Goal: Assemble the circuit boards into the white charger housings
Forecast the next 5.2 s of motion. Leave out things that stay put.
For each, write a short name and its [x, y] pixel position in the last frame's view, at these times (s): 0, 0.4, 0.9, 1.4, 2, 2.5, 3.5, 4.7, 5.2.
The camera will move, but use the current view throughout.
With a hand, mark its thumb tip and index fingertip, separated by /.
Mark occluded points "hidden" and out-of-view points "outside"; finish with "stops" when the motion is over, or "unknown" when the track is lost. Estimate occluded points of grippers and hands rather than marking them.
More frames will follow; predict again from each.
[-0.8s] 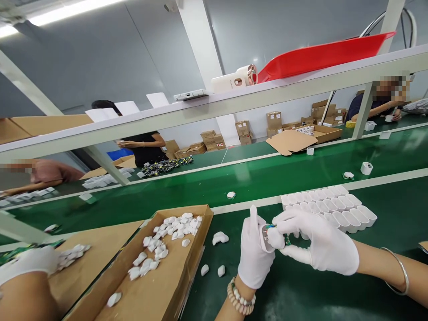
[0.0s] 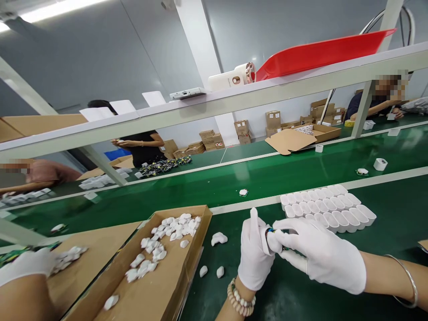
white charger housing: [266, 241] [273, 243] [280, 257] [298, 256] [300, 257] [299, 257] [294, 250] [346, 193] [346, 193]
green circuit board with white pad: [274, 240] [272, 243] [278, 258] [280, 258] [283, 261] [285, 261] [281, 240] hidden hidden
left hand: [264, 226]/[257, 212] [276, 235]/[253, 207] [288, 255]/[263, 207] [286, 260]/[260, 210] [295, 262]/[275, 216] [292, 255]/[276, 219] [286, 251]/[265, 206] [268, 231]/[265, 212] [268, 230]/[265, 212]
right hand: [283, 248]/[280, 256] [276, 261]/[271, 250] [279, 283]/[273, 262] [279, 277]/[264, 236] [277, 253]/[283, 261] [281, 256]/[282, 257] [279, 259]/[278, 247] [346, 181]/[343, 178] unknown

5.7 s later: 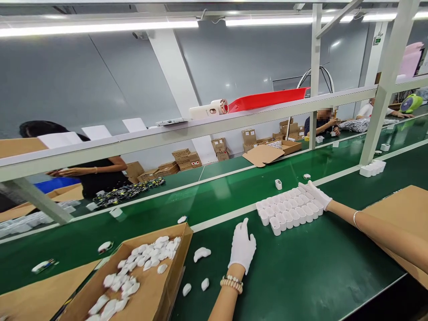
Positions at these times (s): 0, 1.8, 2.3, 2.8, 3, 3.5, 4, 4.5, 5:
white charger housing: hidden [246, 229] [245, 230] [238, 221] [243, 220] [246, 230] [246, 232] [247, 231] [253, 238]
green circuit board with white pad: [182, 219] [182, 219] [182, 219] [212, 206] [227, 200] [254, 212] [252, 221] [251, 220] [255, 228]
left hand: [249, 235]/[246, 219] [250, 227]/[253, 233] [248, 225]/[246, 220] [242, 223]/[236, 213] [246, 224]/[240, 211] [236, 226]/[245, 220] [239, 227]/[247, 221] [242, 225]/[250, 221] [272, 250]/[261, 225]

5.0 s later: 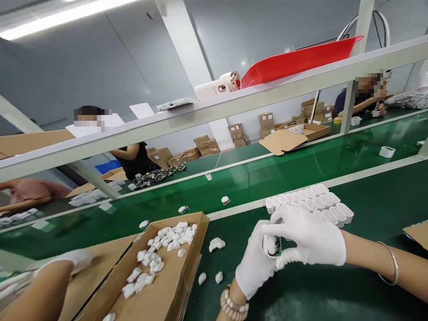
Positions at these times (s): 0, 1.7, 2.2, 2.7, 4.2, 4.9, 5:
white charger housing: [270, 245] [275, 263] [281, 269] [278, 259] [315, 174] stops
green circuit board with white pad: [274, 245] [273, 263] [280, 269] [279, 260] hidden hidden hidden
green circuit board with white pad: [183, 210] [183, 210] [183, 210] [183, 210] hidden [274, 204] [277, 209]
left hand: [293, 265]/[280, 229] [275, 243]/[287, 266] [279, 252]/[284, 257] [284, 254]/[283, 256] [269, 222]/[267, 224] [272, 221]/[268, 207] [261, 219]/[271, 214]
right hand: [273, 269]/[271, 250] [271, 252]/[269, 256] [278, 270]/[277, 253] [271, 238]/[272, 238] unknown

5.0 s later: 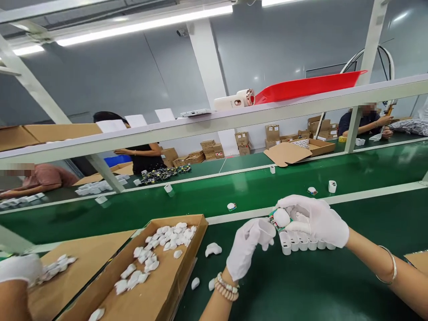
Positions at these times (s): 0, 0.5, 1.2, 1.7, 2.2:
white charger housing: [265, 232] [268, 242] [268, 245] stops
green circuit board with white pad: [280, 218] [281, 236] [279, 240] stops
left hand: [262, 227]/[271, 224] [260, 236]/[273, 233] [261, 237]/[273, 233] stops
right hand: [285, 228]/[279, 208] [283, 246]/[287, 252] [284, 245]/[282, 255] [287, 248]/[281, 256] [287, 248]/[279, 254]

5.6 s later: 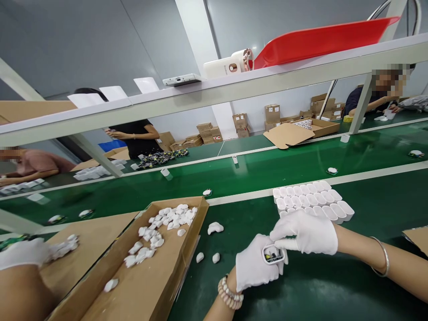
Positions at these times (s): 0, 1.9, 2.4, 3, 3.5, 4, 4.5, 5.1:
white charger housing: hidden [282, 242] [288, 208] [294, 175] stops
green circuit board with white pad: [273, 254] [274, 241] hidden hidden hidden hidden hidden hidden
white charger housing: hidden hidden [285, 222] [269, 226] [254, 211] [259, 217] stops
green circuit board with white pad: [207, 193] [207, 193] [207, 193] [252, 187] [253, 187] [271, 214] [266, 216] [265, 217]
right hand: [273, 245]/[271, 251] [274, 263]/[264, 246] [280, 175]/[282, 171] [245, 181]/[247, 181] [262, 187]/[263, 185] [280, 219]/[271, 210] [281, 220]/[274, 227] [280, 220]/[274, 227]

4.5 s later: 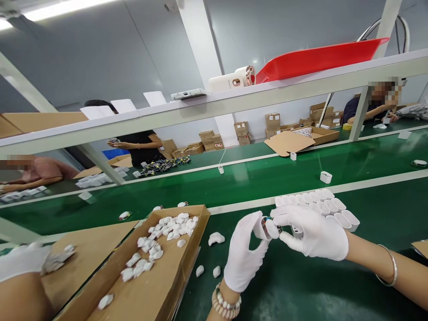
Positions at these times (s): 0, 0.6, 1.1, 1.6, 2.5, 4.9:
white charger housing: [261, 228] [262, 229] [265, 234] [271, 246] [269, 249] hidden
green circuit board with white pad: [271, 228] [269, 230] [270, 233] [275, 244] [270, 252] hidden
left hand: [264, 232]/[261, 215] [263, 234]/[262, 216] [268, 240]/[259, 216] [274, 248]/[267, 220] [282, 249]/[268, 216] [284, 237]/[287, 226]
right hand: [284, 231]/[278, 238] [283, 231]/[277, 239] [274, 247]/[264, 222] [270, 258]/[256, 232] [272, 260]/[256, 237] [251, 187]/[255, 184]

